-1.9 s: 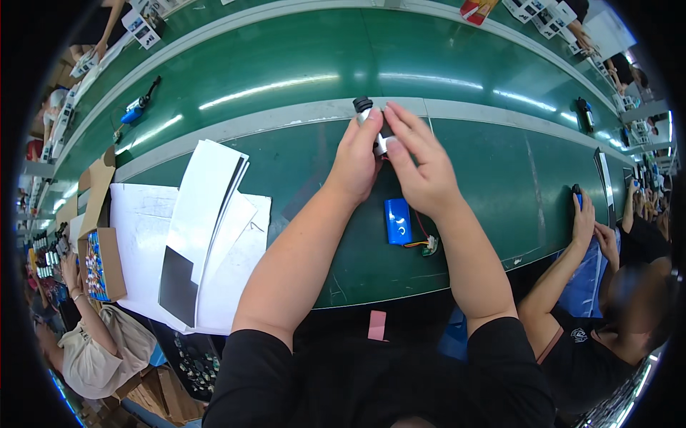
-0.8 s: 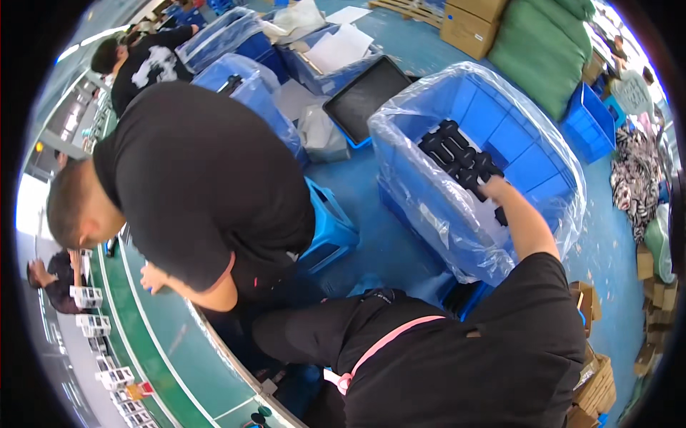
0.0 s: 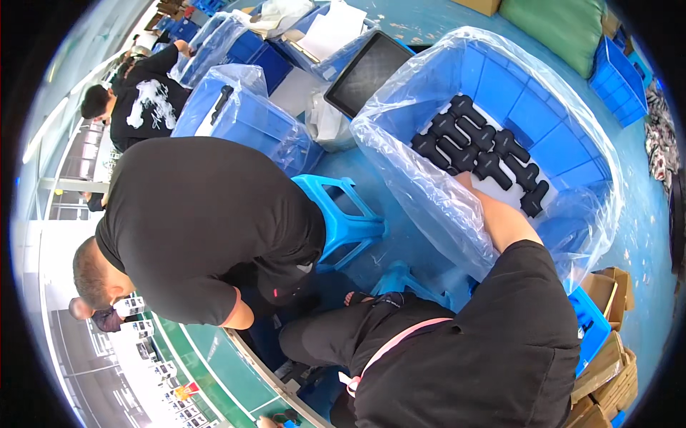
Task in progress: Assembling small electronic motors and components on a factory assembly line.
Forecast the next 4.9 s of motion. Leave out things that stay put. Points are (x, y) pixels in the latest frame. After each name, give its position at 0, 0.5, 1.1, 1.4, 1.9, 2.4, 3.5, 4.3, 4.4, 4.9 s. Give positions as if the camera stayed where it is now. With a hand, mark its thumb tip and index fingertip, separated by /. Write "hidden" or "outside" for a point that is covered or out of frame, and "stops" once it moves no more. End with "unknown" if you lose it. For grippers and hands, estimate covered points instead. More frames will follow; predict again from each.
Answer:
silver motor with black pump head: hidden (287, 413) outside outside (281, 411) (280, 423) (279, 426) (279, 422) (279, 423) outside
black plastic housing shell: hidden (474, 167) (296, 392) (285, 427) outside outside outside outside outside outside
left hand: (264, 409)/(265, 415) (265, 412)/(279, 417) (327, 392)/(272, 411) (293, 425)/outside outside (278, 422)/(279, 420) outside/(275, 423) outside/(264, 420) outside/(263, 419) outside
right hand: (449, 184)/(466, 177) (460, 158)/(464, 161) (291, 394)/(282, 385) (255, 419)/(263, 413) (279, 421)/(274, 414) (263, 427)/(263, 424) outside outside outside/(263, 427) (255, 427)/(254, 422)

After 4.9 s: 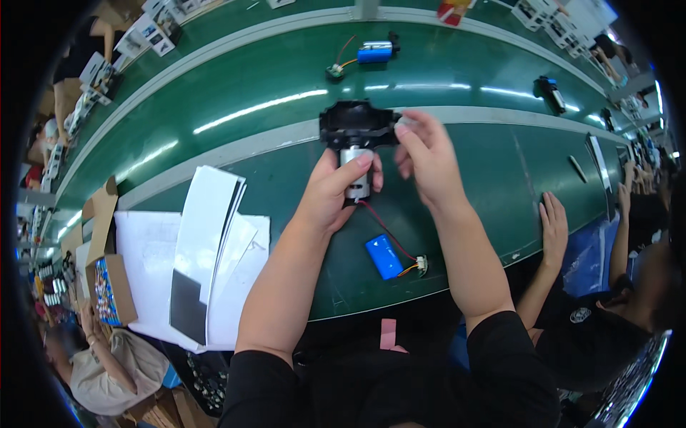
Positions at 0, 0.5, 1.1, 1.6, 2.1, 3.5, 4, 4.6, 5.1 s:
silver motor with black pump head: (356, 174) (352, 188) (351, 193) (351, 193) (351, 193) (351, 193) (351, 193) (360, 200) (368, 196)
blue battery pack with wired circuit board: (384, 257) (384, 257) (390, 257) (320, 223) (321, 179) (345, 148) (343, 150) hidden hidden
black plastic housing shell: (355, 124) (357, 157) (349, 163) (349, 163) (349, 163) (349, 163) (349, 163) (353, 160) (363, 155)
left hand: (362, 153)/(365, 139) (364, 178)/(321, 150) (390, 248)/(390, 221) (335, 228)/(333, 196) (300, 145)/(337, 149) (301, 147)/(311, 163) (313, 143)/(313, 155) (329, 154)/(341, 147) (340, 164)/(338, 137)
right hand: (397, 125)/(398, 118) (384, 207)/(403, 188) (391, 262)/(394, 241) (373, 200)/(370, 168) (333, 210)/(312, 156) (359, 151)/(352, 134) (364, 149)/(356, 138) (343, 174)/(336, 143) (357, 171)/(350, 136)

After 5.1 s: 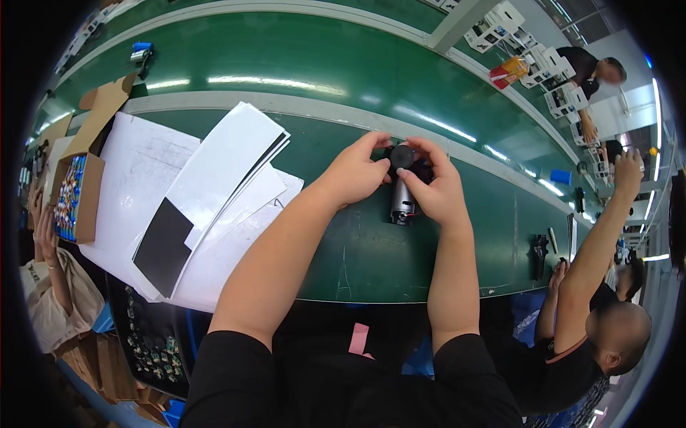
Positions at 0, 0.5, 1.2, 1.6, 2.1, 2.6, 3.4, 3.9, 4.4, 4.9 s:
silver motor with black pump head: (403, 199) (404, 197) (415, 204) (412, 194) (410, 197) (403, 200) (418, 201) (414, 200) (415, 202) (404, 240)
blue battery pack with wired circuit board: hidden hidden (422, 159) hidden hidden hidden hidden hidden (400, 159) (370, 210)
black plastic housing shell: (408, 163) (405, 156) (410, 160) (413, 156) (409, 157) (396, 161) (415, 160) (409, 157) (403, 171) (383, 212)
left hand: (386, 161)/(390, 138) (399, 163)/(388, 148) (401, 171)/(402, 141) (397, 163)/(398, 143) (391, 163)/(399, 147) (374, 158)/(380, 148) (393, 153)/(394, 146) (392, 149)/(395, 145) (387, 173)/(368, 162) (360, 236)/(354, 225)
right hand: (401, 173)/(408, 141) (410, 165)/(410, 141) (408, 166)/(416, 145) (415, 163)/(419, 143) (407, 163)/(414, 142) (389, 168)/(400, 144) (409, 168)/(416, 146) (405, 167)/(408, 144) (433, 179)/(441, 154) (400, 241)/(414, 225)

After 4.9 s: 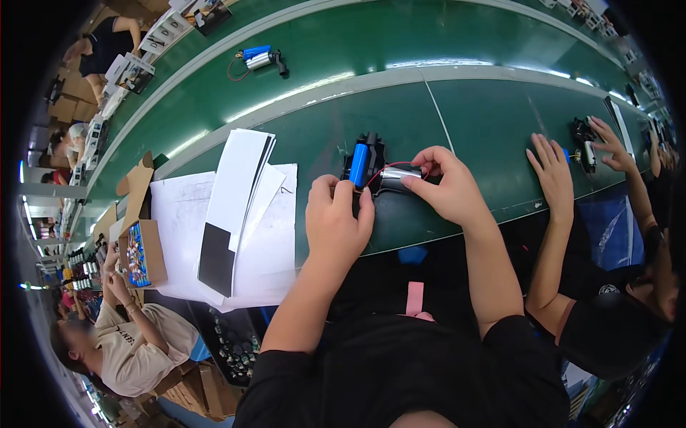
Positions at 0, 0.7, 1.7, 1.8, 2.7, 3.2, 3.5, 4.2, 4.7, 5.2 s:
left hand: (363, 191)/(351, 184) (397, 219)/(386, 185) (400, 226)/(385, 192) (401, 226)/(386, 193) (406, 228)/(394, 193) (410, 231)/(398, 192) (410, 233)/(404, 198) (411, 232)/(403, 197) (411, 230)/(405, 194) (412, 227)/(405, 191)
right hand: (406, 182)/(417, 162) (414, 189)/(420, 181) (423, 194)/(431, 184) (423, 193)/(430, 186) (423, 194)/(428, 192) (429, 191)/(432, 187) (428, 190)/(432, 187) (427, 186)/(431, 185) (426, 183)/(433, 183) (430, 178)/(434, 179)

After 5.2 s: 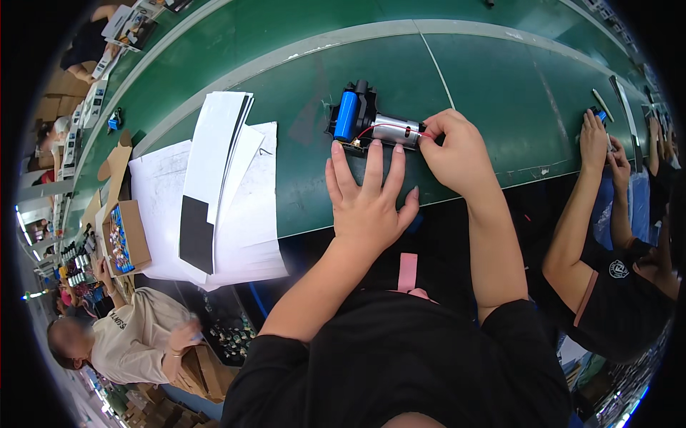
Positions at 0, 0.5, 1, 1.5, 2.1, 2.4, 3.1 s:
left hand: (407, 190)/(399, 149) (409, 189)/(388, 146) (408, 187)/(387, 143) (383, 193)/(360, 146) (379, 182)/(373, 141) (377, 176)/(375, 136) (378, 172)/(372, 136)
right hand: (426, 136)/(431, 138) (413, 168)/(406, 148) (412, 161)/(401, 143) (395, 157)/(383, 138) (381, 144)/(386, 135) (381, 145)/(386, 138) (396, 139)/(397, 131)

